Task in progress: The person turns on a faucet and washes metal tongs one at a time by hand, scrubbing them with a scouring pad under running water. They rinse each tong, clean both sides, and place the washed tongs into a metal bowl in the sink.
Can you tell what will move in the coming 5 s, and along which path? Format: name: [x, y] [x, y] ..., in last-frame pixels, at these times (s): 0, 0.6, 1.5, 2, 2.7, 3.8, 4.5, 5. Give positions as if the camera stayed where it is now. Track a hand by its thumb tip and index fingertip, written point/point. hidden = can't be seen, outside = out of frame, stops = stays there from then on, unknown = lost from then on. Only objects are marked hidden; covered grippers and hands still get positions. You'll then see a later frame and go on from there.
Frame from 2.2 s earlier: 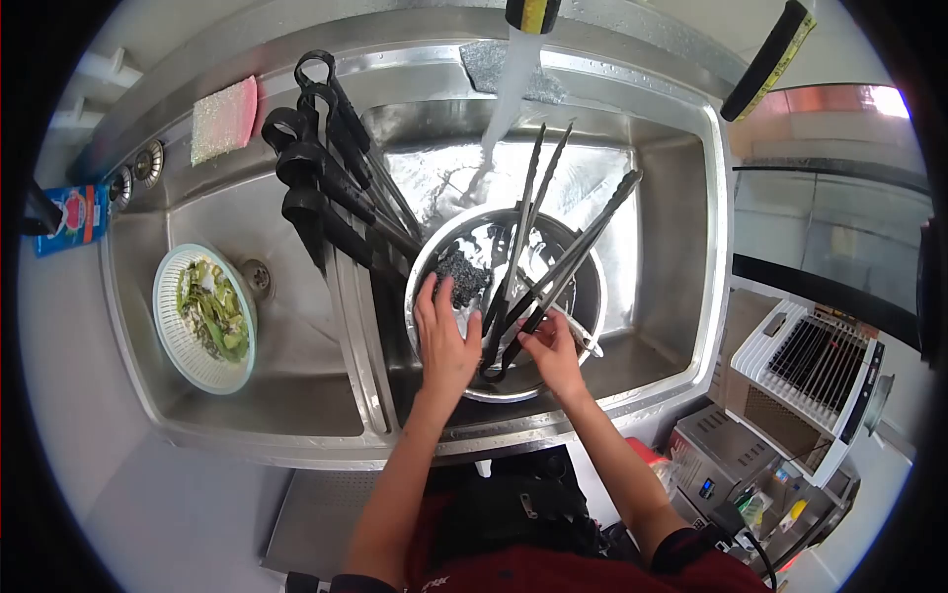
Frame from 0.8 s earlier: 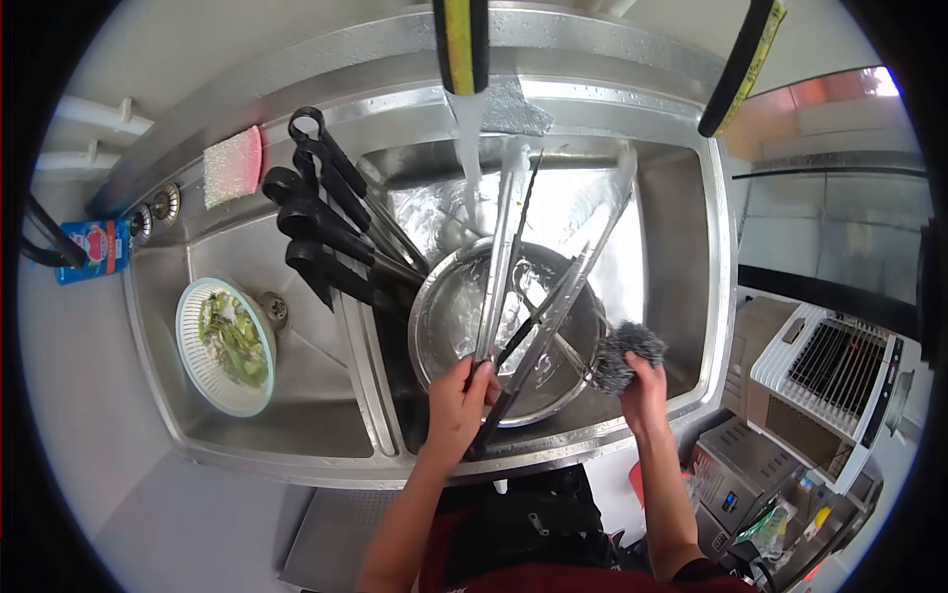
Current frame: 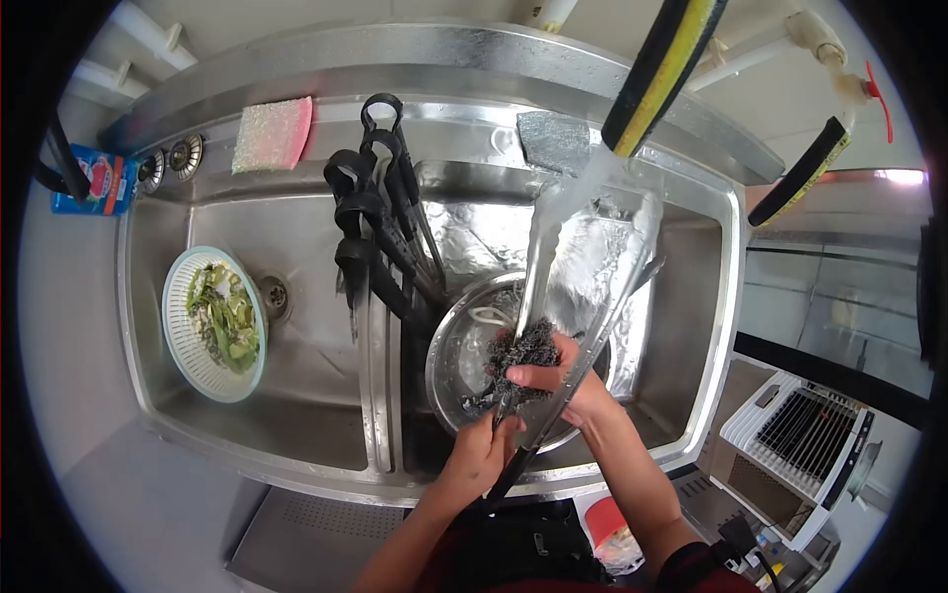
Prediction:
steel wool scouring pad: [526, 356] [537, 252] [535, 292] [525, 317] [522, 366] [504, 350] [533, 369] [521, 348]
metal tongs with black handle: [563, 335] [553, 347] [549, 350] [543, 353] [548, 347] [552, 347] [554, 367] [538, 363]
left hand: [512, 415]/[516, 421] [515, 440]/[513, 454] [516, 447]/[518, 468] [518, 441]/[518, 463] [517, 425]/[523, 445] [519, 469]/[505, 437] [507, 452]/[508, 457] [501, 461]/[499, 467]
right hand: [510, 367]/[503, 332] [522, 238]/[525, 241] [532, 264]/[524, 261] [517, 274]/[513, 275] [504, 350]/[504, 335] [551, 324]/[499, 319] [519, 350]/[511, 333] [515, 322]/[509, 317]

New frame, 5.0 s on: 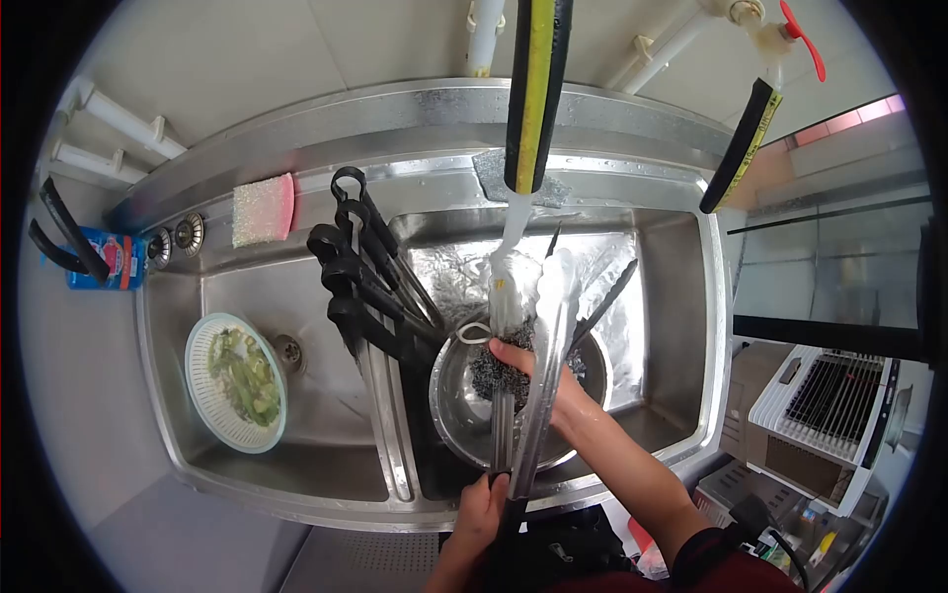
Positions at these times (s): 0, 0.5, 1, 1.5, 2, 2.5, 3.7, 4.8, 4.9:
steel wool scouring pad: [504, 371] [539, 363] [531, 313] [548, 368] [521, 359] [507, 289] [491, 354] [498, 305] [488, 321]
metal tongs with black handle: [526, 382] [508, 390] [504, 389] [509, 369] [549, 376] [531, 373] [536, 379] [536, 382] [526, 382]
left hand: [504, 476]/[505, 483] [498, 485]/[503, 489] [510, 484]/[512, 486] [491, 458]/[495, 464] [511, 464]/[512, 474] [502, 469]/[505, 482] [512, 479]/[521, 485] [511, 468]/[512, 482] [511, 471]/[512, 486]
right hand: [493, 348]/[490, 344] [532, 328]/[522, 316] [519, 277]/[503, 282] [562, 322]/[538, 311] [511, 356]/[506, 326] [496, 274]/[491, 267] [482, 351]/[470, 317] [488, 291]/[480, 299] [482, 290]/[476, 297]

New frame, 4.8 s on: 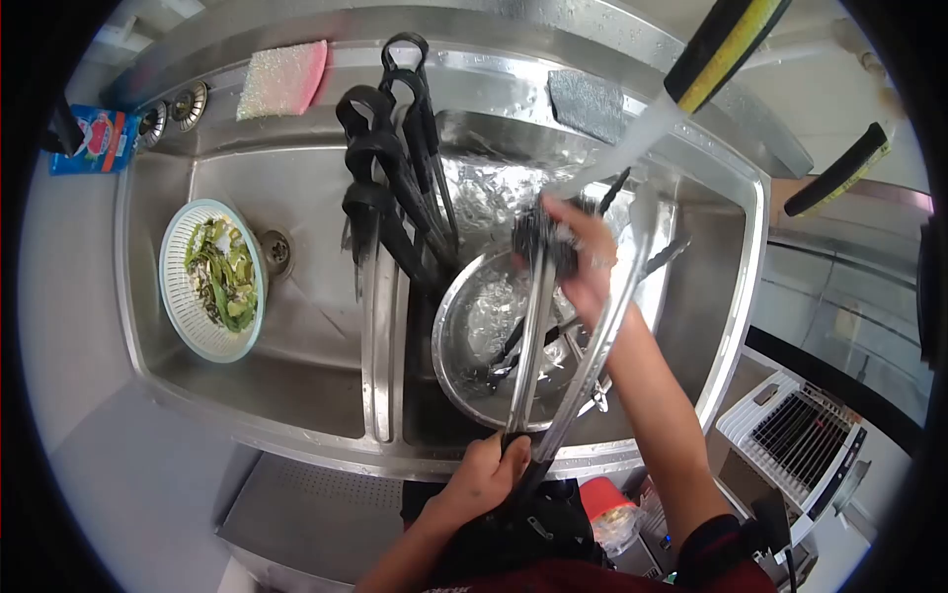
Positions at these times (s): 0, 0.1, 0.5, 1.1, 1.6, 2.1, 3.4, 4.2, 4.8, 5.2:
steel wool scouring pad: [548, 240] [536, 256] [529, 268] [517, 287] [543, 240] [514, 360] [529, 385] stops
metal tongs with black handle: [569, 338] [557, 335] [544, 336] [541, 334] [570, 337] [569, 318] [522, 280] [674, 256] [437, 372] [271, 406]
left hand: [522, 433]/[518, 447] [521, 436]/[516, 452] [519, 438]/[525, 442] [519, 439]/[524, 452] [527, 439]/[532, 458] [523, 416]/[527, 435] [508, 425]/[480, 410] [590, 107]/[609, 149] unknown
right hand: [540, 221]/[527, 228] [539, 218]/[525, 224] [529, 221]/[526, 212] [531, 236]/[521, 233] [556, 195]/[539, 197] [520, 326]/[508, 322] [534, 404]/[536, 368] [651, 253]/[662, 242] [582, 448]/[628, 315] [637, 356]/[637, 338]

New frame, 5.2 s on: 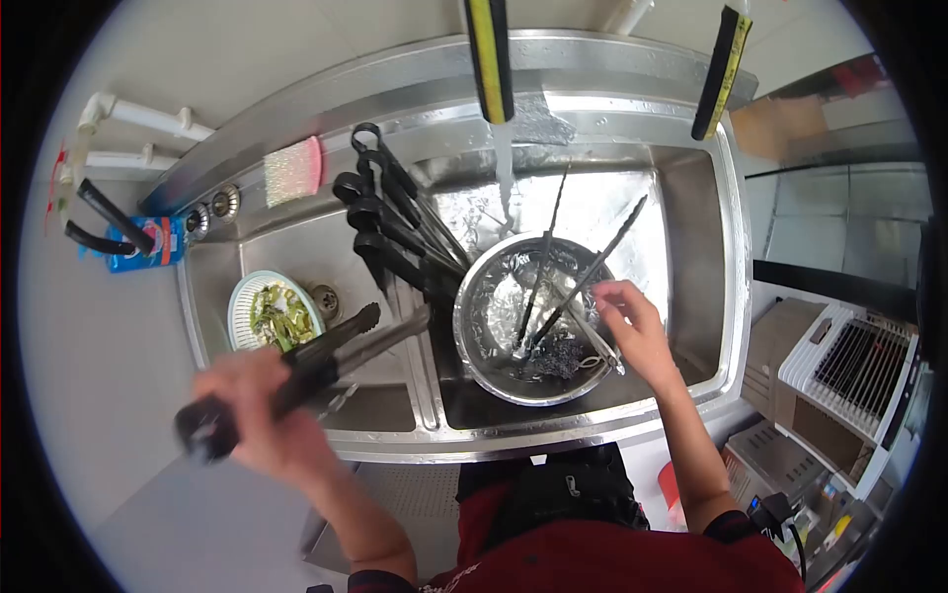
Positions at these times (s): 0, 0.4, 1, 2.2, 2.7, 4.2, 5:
steel wool scouring pad: [555, 357] [542, 364] [539, 367] [525, 245] [517, 302] [543, 325] [546, 331]
metal tongs with black handle: [318, 368] [426, 309] stops
metal tongs with black handle: [563, 274] [563, 274] [547, 276] [554, 327] [536, 328] [534, 296] [531, 297]
left hand: [252, 377]/[243, 386] [407, 295]/[368, 280] [518, 316]/[517, 316] [531, 404]/[533, 418] [527, 404]/[530, 421] [542, 374]/[552, 387] [528, 357]/[535, 380]
right hand: [598, 306]/[597, 292] [558, 375]/[549, 346] [540, 353]/[552, 329] [526, 245]/[524, 233] [512, 266]/[500, 268] [547, 335]/[536, 321] [546, 323]/[549, 310]

